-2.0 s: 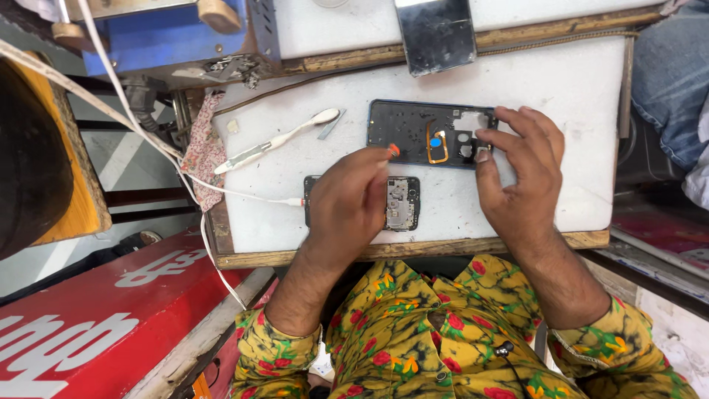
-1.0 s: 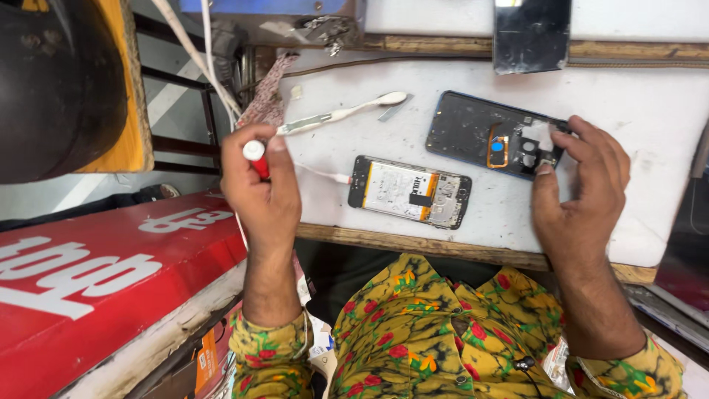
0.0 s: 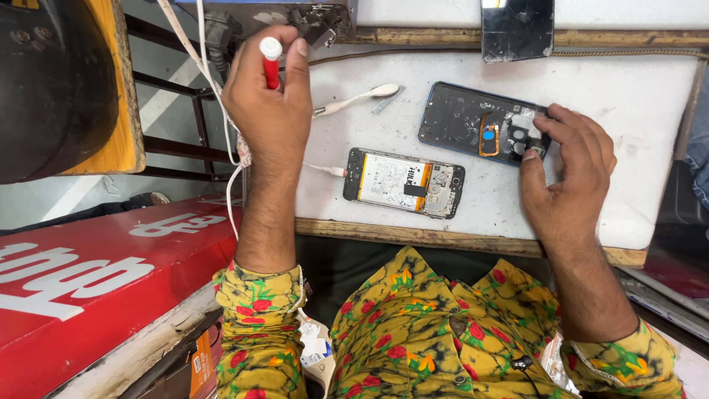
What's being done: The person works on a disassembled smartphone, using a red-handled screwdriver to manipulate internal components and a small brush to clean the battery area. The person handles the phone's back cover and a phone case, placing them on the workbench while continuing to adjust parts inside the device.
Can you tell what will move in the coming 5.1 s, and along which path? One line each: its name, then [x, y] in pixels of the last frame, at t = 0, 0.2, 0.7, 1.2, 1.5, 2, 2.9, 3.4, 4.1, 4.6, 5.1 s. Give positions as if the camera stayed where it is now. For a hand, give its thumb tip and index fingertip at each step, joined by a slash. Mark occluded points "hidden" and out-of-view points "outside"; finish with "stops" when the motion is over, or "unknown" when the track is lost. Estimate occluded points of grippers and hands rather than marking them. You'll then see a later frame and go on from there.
red-handled screwdriver: [271, 72] [275, 68] [276, 60] [271, 57] [261, 57] [268, 52] [294, 80] [383, 118] [374, 118] [411, 179] [419, 183]
left hand: [300, 42]/[291, 34] [303, 41]/[292, 30] [294, 33]/[284, 25] [292, 29]/[282, 26] [284, 27]/[276, 19] [279, 23]/[270, 10] [309, 64]/[303, 57] [383, 134]/[388, 96] [391, 119]/[353, 78] [421, 185]/[395, 143] [426, 189]/[408, 148]
right hand: [533, 156]/[540, 130] [533, 156]/[540, 130] [534, 157]/[542, 130] [534, 157]/[542, 129] [536, 158]/[544, 130] [537, 156]/[544, 130] [537, 155]/[543, 128] [498, 174]/[503, 165] [522, 167]/[523, 167] [517, 198]/[489, 194] [514, 200]/[488, 198]

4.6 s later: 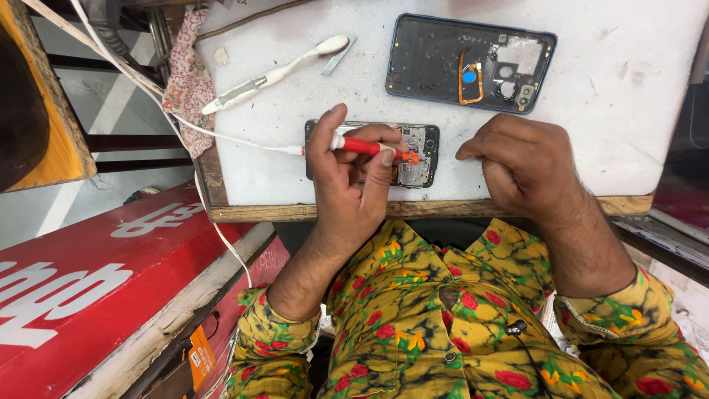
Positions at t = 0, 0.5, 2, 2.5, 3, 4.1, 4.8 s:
red-handled screwdriver: [373, 150] [383, 153] [436, 186] [446, 181] [405, 170] [414, 156] [430, 168]
left hand: [386, 154]/[346, 111] [394, 158]/[363, 114] [443, 206]/[485, 194] [450, 199]/[502, 190] [420, 172]/[390, 144] [436, 163]/[392, 122] [454, 169]/[424, 151]
right hand: [498, 152]/[466, 152] [495, 154]/[465, 156] [489, 150]/[465, 151] [492, 152]/[469, 153] [496, 149]/[471, 153] [458, 163]/[470, 152] [464, 160]/[470, 153]

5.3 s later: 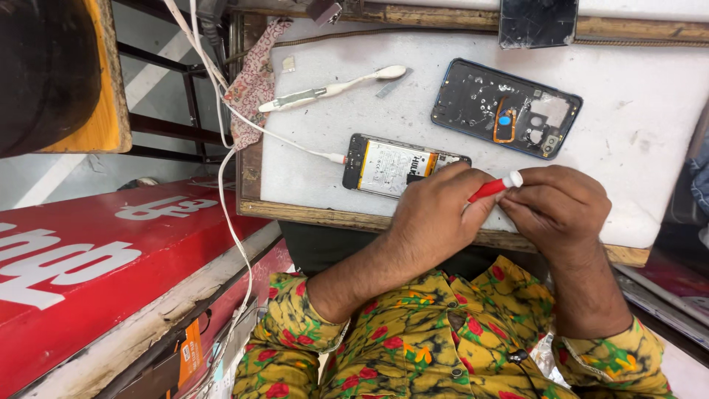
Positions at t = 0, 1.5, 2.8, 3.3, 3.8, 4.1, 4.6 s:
red-handled screwdriver: [482, 193] [306, 18] [288, 24] [283, 29] [267, 31] [272, 27] [300, 34]
left hand: [495, 197]/[488, 184] [320, 4]/outside [304, 0]/outside [299, 1]/[282, 7] [287, 3]/[283, 14] outside/[283, 18] [292, 26]/[289, 6]

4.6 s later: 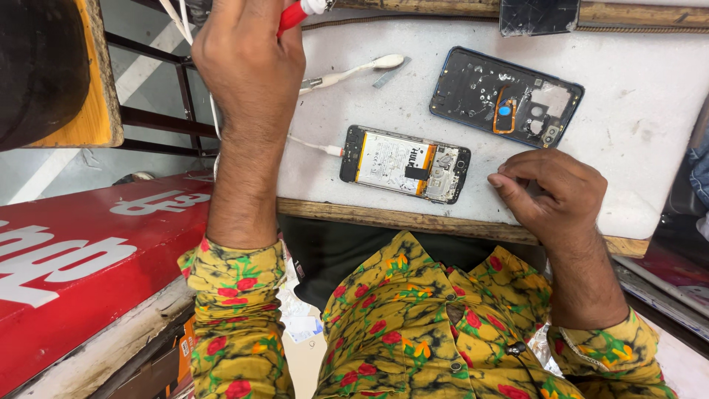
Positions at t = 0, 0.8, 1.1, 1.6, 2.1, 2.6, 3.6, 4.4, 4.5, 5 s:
red-handled screwdriver: [288, 19] [287, 11] [289, 12] [336, 78] [367, 72] [434, 148] [424, 157] stops
left hand: [279, 9]/outside outside outside/[273, 4] [351, 74]/[343, 59] [376, 95]/[372, 60] [448, 156]/[430, 106] [434, 165]/[411, 125] [431, 160]/[410, 122] [432, 160]/[412, 120] [432, 164]/[412, 127]
right hand: [491, 172]/[510, 172] [490, 172]/[508, 171] [490, 171]/[508, 170] [489, 171]/[508, 172] [485, 172]/[497, 169] [483, 166]/[487, 158] [497, 172]/[487, 166] [486, 186]/[470, 177] [481, 191]/[464, 179] [497, 174]/[486, 160]

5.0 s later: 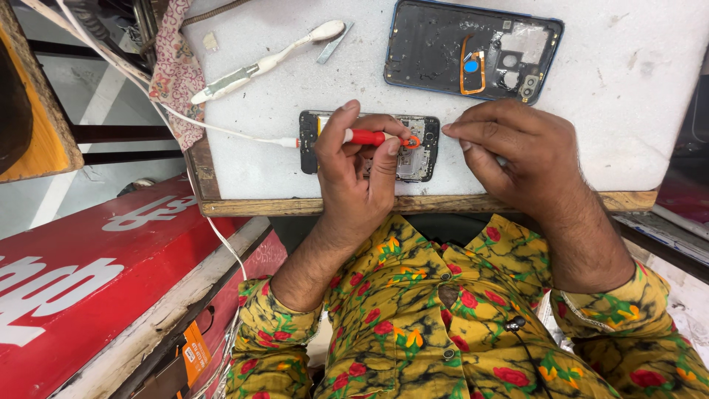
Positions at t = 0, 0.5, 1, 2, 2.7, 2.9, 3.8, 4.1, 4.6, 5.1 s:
red-handled screwdriver: [379, 139] [438, 166] [434, 157] [430, 156] [307, 97] [332, 83] [208, 18] [177, 24] [364, 86] [176, 8]
left hand: [392, 143]/[355, 108] [443, 185]/[486, 170] [435, 179]/[482, 154] [447, 179]/[479, 162] [328, 102]/[330, 60] [329, 82]/[333, 67] [221, 15]/outside outside [350, 90]/[350, 71] outside
right hand: [468, 141]/[451, 128] [470, 139]/[455, 125] [472, 143]/[460, 129] [481, 143]/[458, 130] [481, 137]/[456, 130] stops

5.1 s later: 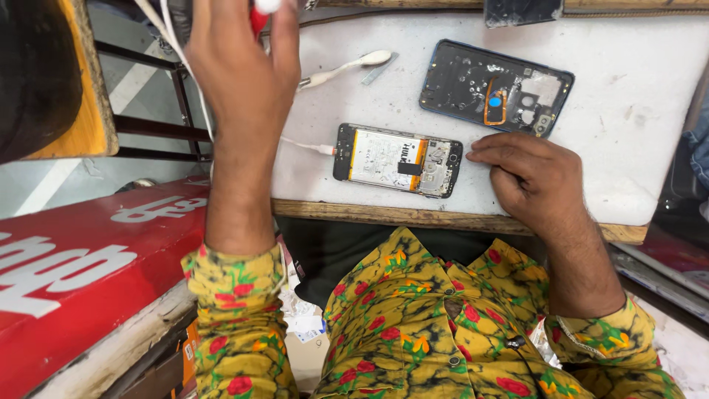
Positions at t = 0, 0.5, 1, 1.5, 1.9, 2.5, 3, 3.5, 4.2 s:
red-handled screwdriver: [259, 20] [286, 57] [308, 87] stops
opened smartphone with exposed battery: [398, 160] [398, 160] [395, 162] [409, 155] [404, 161] [416, 168] stops
white toothbrush: [320, 78] [305, 47] [304, 58] stops
left hand: [292, 8]/outside [341, 98]/[341, 59] [383, 178]/[398, 119] [382, 173]/[390, 165] [397, 181]/[401, 173] [413, 159]/[420, 136] [395, 162]/[394, 134] [367, 148]/[367, 135] [363, 141]/[364, 132]
right hand: [500, 162]/[476, 152] [494, 161]/[475, 154] [500, 164]/[479, 158] [547, 136]/[525, 142] [540, 142]/[518, 147] [542, 130]/[522, 133] [610, 136]/[590, 134] [524, 129]/[527, 117] [502, 97]/[507, 89]

